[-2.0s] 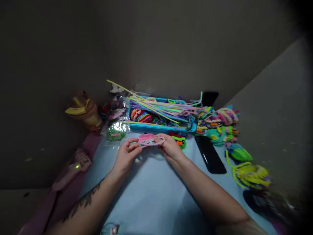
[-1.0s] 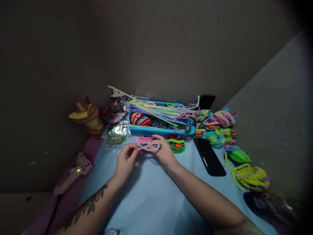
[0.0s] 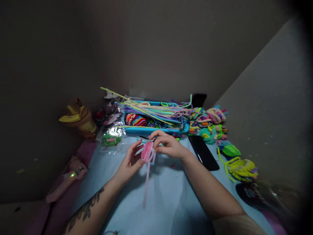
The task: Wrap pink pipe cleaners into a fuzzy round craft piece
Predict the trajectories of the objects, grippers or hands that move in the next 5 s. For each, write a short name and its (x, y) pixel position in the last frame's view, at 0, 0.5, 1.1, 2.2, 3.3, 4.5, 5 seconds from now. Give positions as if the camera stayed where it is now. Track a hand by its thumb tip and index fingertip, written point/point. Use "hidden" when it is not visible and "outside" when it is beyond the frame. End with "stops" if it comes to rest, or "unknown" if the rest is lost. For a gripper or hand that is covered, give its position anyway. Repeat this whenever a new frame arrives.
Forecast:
pink pipe cleaner craft piece: (148, 152) (149, 161) (135, 152) (140, 156) (138, 154) (136, 148) (140, 146)
left hand: (142, 159)/(141, 143) (143, 176)/(149, 146) (143, 159)/(135, 146) (147, 166)/(140, 149) (146, 162)/(139, 153) (133, 148)/(129, 142) (127, 148)/(129, 147)
right hand: (154, 151)/(155, 152) (152, 155)/(151, 156) (145, 152)/(143, 153) (142, 155)/(144, 155) (142, 157)/(147, 155) (142, 148)/(144, 150) (145, 149)/(145, 152)

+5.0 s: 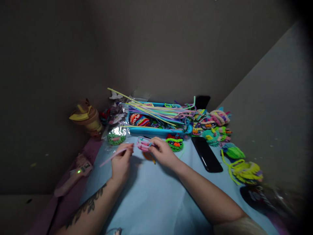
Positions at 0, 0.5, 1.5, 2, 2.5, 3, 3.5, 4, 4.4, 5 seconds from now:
pink pipe cleaner craft piece: (144, 145) (144, 147) (143, 145) (144, 147) (144, 148) (148, 147) (147, 152) (146, 151) stops
left hand: (132, 146)/(134, 146) (136, 145)/(136, 146) (137, 145)/(135, 148) (137, 145)/(135, 148) (135, 145)/(135, 147) (139, 149)/(138, 150) (140, 148)/(139, 151) (139, 148)/(139, 151) (140, 150)/(140, 151) (144, 151)/(144, 152)
right hand: (149, 147)/(149, 150) (153, 146)/(152, 146) (150, 145)/(152, 139) (153, 144)/(155, 138) (151, 146)/(148, 142) (151, 142)/(154, 147) (151, 144)/(153, 149) (151, 149)/(153, 152) (149, 148)/(151, 152) (147, 149)/(150, 153)

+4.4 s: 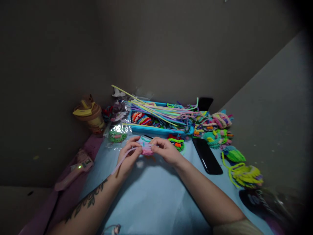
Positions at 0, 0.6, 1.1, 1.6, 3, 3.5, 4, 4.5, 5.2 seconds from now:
pink pipe cleaner craft piece: (147, 148) (147, 148) (146, 148) (144, 147) (150, 152) (164, 168) (166, 170) (166, 168) (164, 167)
left hand: (141, 148)/(141, 149) (145, 150)/(145, 151) (143, 147)/(144, 150) (142, 147)/(144, 148) (150, 159)/(152, 161) (160, 175)/(163, 178) (161, 176)/(163, 182) (160, 175)/(164, 178) (160, 174)/(164, 176)
right hand: (151, 146)/(152, 151) (149, 148)/(151, 151) (149, 150)/(148, 145) (147, 151)/(146, 149) (154, 161)/(154, 161) (165, 154)/(162, 149) (166, 155)/(161, 153) (168, 152)/(167, 154) (164, 155)/(165, 155)

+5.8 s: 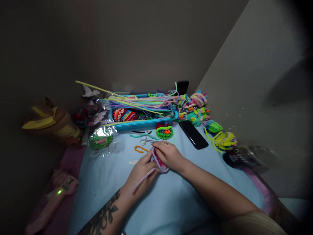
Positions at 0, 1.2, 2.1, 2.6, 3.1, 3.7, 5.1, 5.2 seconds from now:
pink pipe cleaner craft piece: (160, 161) (148, 147) (146, 153) (150, 159) (150, 160) (151, 159) (153, 157) (154, 158)
left hand: (158, 169)/(162, 171) (146, 153)/(146, 154) (153, 160)/(145, 143) (156, 166)/(152, 147) (159, 169)/(154, 147) (158, 169)/(155, 149) (159, 163)/(152, 145) (158, 162)/(152, 145)
right hand: (157, 149)/(150, 146) (150, 155)/(151, 156) (155, 148)/(156, 153) (158, 158)/(152, 148) (158, 165)/(159, 162) (156, 157)/(157, 154) (154, 150)/(157, 150) (155, 150)/(157, 150)

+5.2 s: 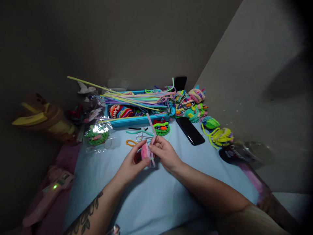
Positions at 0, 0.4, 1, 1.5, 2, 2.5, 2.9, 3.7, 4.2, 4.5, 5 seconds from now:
pink pipe cleaner craft piece: (147, 153) (148, 157) (144, 154) (151, 173) (141, 150) (145, 151) (147, 151) (148, 153) (148, 155) (148, 155) (144, 152)
left hand: (151, 157)/(147, 141) (149, 156)/(149, 144) (149, 158)/(147, 144) (152, 171)/(157, 159) (146, 159)/(144, 142) (147, 160)/(148, 145) (148, 161)/(151, 147) (150, 162)/(151, 146) (149, 161)/(150, 143) (149, 161)/(148, 144) (146, 157)/(145, 142)
right hand: (149, 146)/(151, 146) (148, 145)/(153, 147) (156, 140)/(153, 140) (163, 144)/(155, 142) (161, 154)/(154, 152) (153, 143)/(155, 144) (152, 145)/(155, 142) (154, 146)/(156, 142) (154, 151)/(152, 151) (152, 153)/(151, 154) (150, 164)/(146, 155)

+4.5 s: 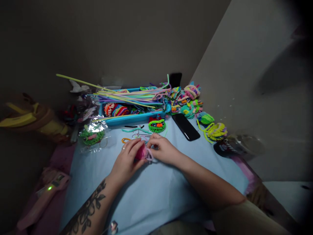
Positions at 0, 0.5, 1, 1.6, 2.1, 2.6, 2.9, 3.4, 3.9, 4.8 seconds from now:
pink pipe cleaner craft piece: (144, 153) (140, 149) (134, 144) (124, 140) (140, 151) (140, 152) (140, 153) (140, 155) (141, 156) (145, 166)
left hand: (145, 158)/(144, 142) (142, 154)/(141, 139) (138, 148)/(133, 135) (128, 142)/(121, 132) (144, 154)/(142, 139) (148, 162)/(143, 140) (146, 160)/(144, 139) (147, 158)/(146, 142) (138, 150)/(140, 140) (141, 149)/(151, 156)
right hand: (148, 150)/(147, 152) (146, 161)/(142, 153) (145, 148)/(140, 144) (144, 171)/(137, 174) (144, 150)/(142, 145) (144, 150)/(143, 146) (144, 149)/(144, 147) (144, 150)/(143, 151) (149, 147)/(145, 143) (144, 155)/(138, 151)

